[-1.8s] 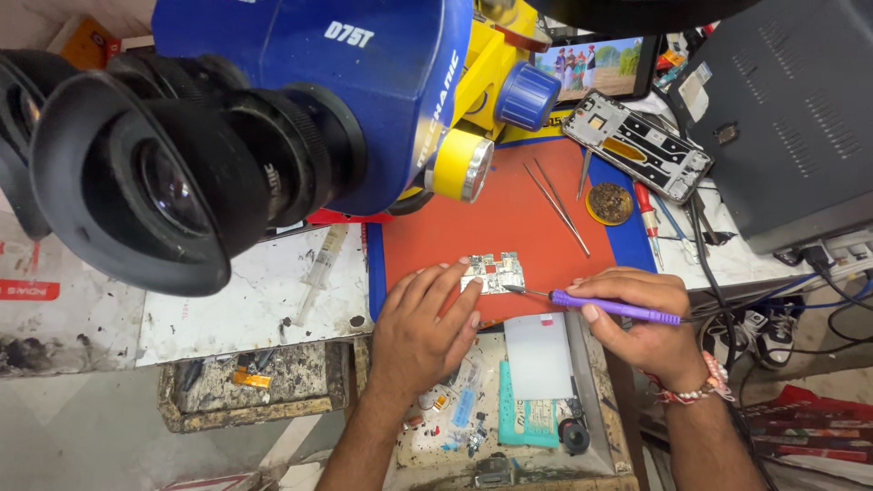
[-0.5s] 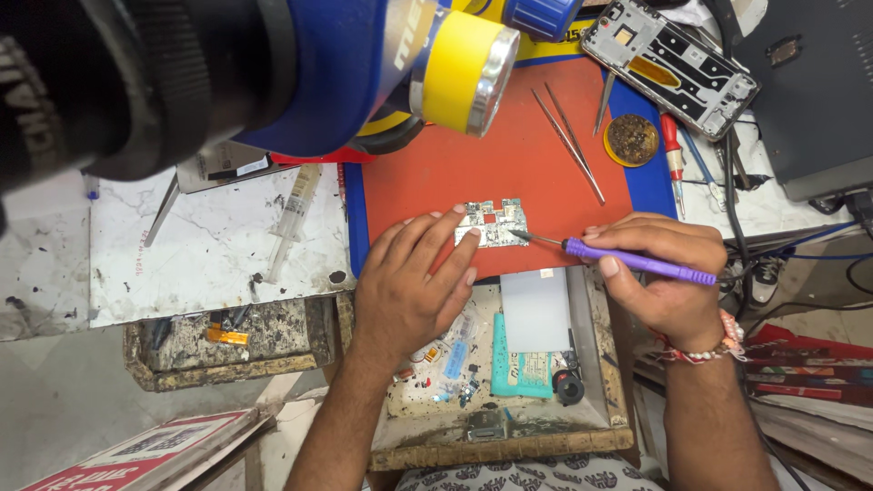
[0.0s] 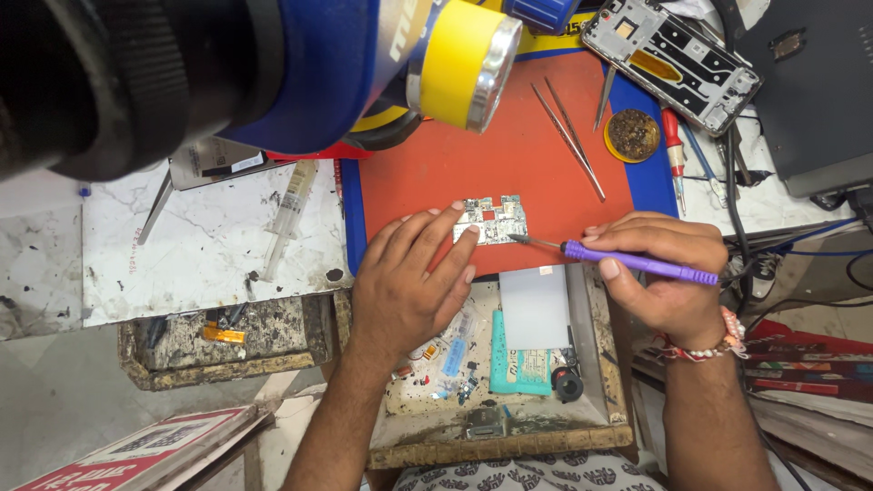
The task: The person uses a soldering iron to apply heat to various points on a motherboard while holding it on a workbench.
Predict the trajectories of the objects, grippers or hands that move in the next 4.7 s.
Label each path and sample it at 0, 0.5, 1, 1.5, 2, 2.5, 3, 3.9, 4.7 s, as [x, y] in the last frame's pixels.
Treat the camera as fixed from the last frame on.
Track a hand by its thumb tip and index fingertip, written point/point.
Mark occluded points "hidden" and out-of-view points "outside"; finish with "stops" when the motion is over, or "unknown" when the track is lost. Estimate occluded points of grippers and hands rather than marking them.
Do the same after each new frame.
purple-handled soldering iron: [617, 259] [614, 255] [614, 256] [616, 257] [617, 257] [617, 258] [643, 243] stops
right hand: [602, 257]/[596, 239] [600, 256]/[596, 238] [601, 256]/[596, 238] [602, 257]/[597, 239] [605, 255]/[598, 238] [605, 256]/[598, 238] [630, 242]/[621, 222] [625, 244]/[618, 228] [623, 244]/[616, 228]

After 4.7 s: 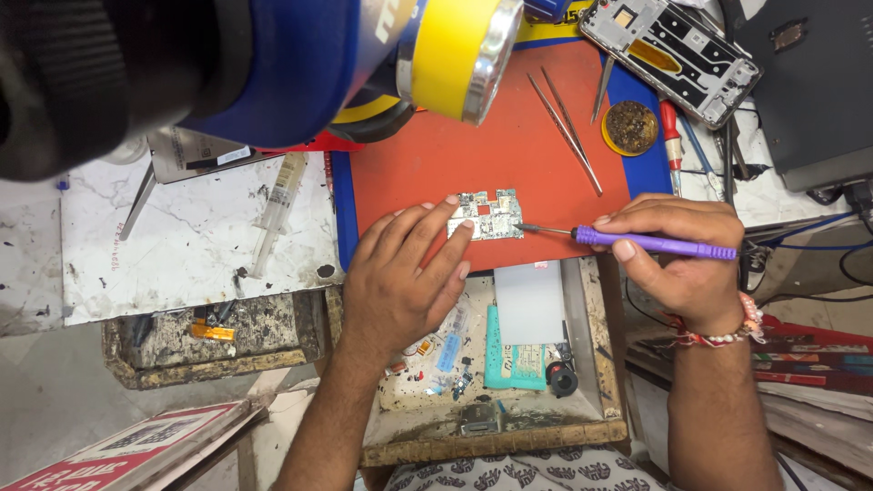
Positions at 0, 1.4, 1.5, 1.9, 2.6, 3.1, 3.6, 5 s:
purple-handled soldering iron: [629, 240] [723, 185] [719, 184] [620, 248] [629, 242] stops
right hand: [615, 238]/[608, 221] [712, 168]/[705, 157] [713, 171]/[706, 159] [621, 248]/[614, 228] [616, 239]/[610, 221] stops

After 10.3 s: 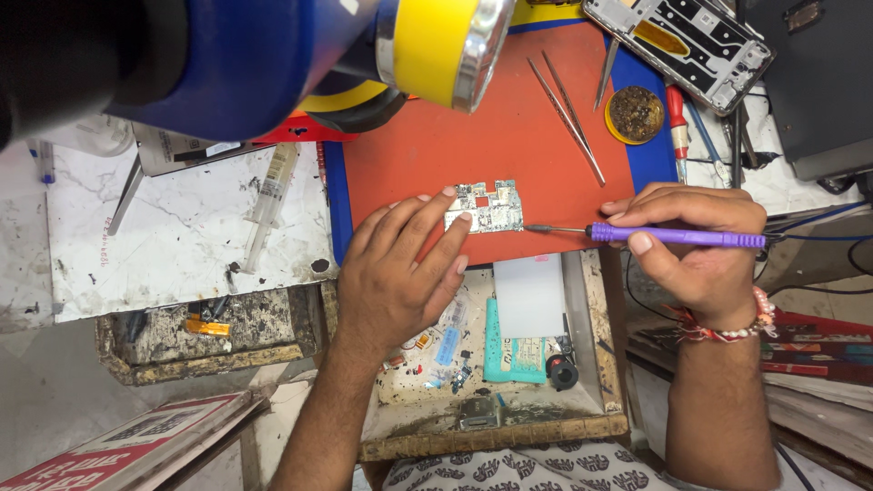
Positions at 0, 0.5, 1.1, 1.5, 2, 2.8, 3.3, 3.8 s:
left hand: [462, 257]/[462, 218] [462, 256]/[462, 217] [462, 257]/[462, 218] [463, 257]/[462, 218] [462, 257]/[461, 218] [463, 257]/[462, 218] [459, 252]/[459, 203] [464, 252]/[446, 205]
right hand: [633, 232]/[626, 221] [629, 232]/[622, 217] [629, 234]/[620, 219] [628, 235]/[621, 219] [628, 235]/[619, 222] [629, 235]/[620, 222] [637, 238]/[627, 223] [650, 241]/[636, 224]

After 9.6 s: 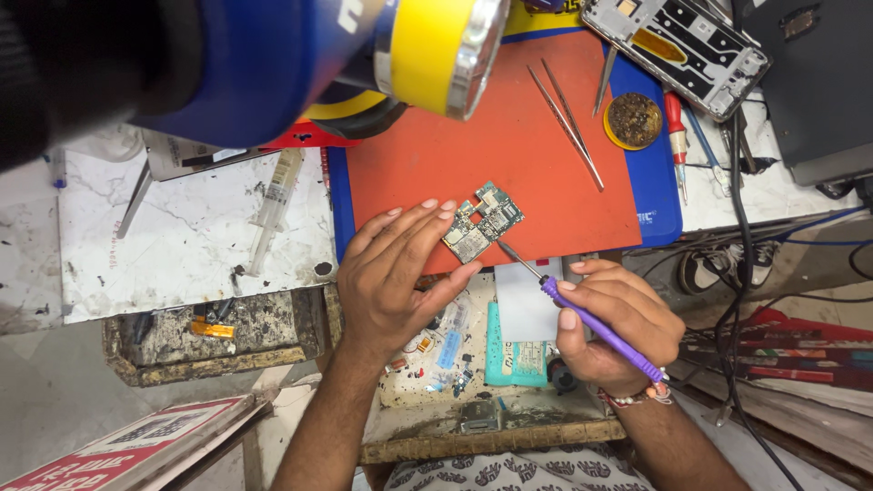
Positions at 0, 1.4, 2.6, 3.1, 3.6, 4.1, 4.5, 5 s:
purple-handled soldering iron: [581, 312] [584, 307] [590, 303] [586, 309] [574, 293] [573, 295] [571, 300] [576, 292]

